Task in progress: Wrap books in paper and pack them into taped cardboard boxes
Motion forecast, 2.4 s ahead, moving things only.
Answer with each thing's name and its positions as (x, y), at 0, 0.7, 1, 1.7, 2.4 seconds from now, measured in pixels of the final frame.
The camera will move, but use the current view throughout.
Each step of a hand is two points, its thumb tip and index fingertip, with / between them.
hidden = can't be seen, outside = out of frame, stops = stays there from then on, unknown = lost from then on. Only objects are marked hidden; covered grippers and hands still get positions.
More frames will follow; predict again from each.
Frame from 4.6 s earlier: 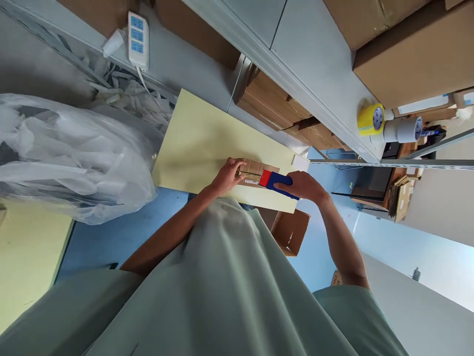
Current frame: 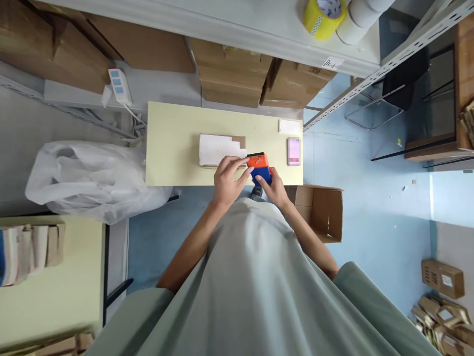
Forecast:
blue and orange tape dispenser: hidden (288, 160) (287, 159) (267, 165) (262, 165)
left hand: (251, 167)/(249, 160) (284, 157)/(285, 153) (284, 157)/(284, 150) (232, 167)/(235, 157) (242, 165)/(242, 156)

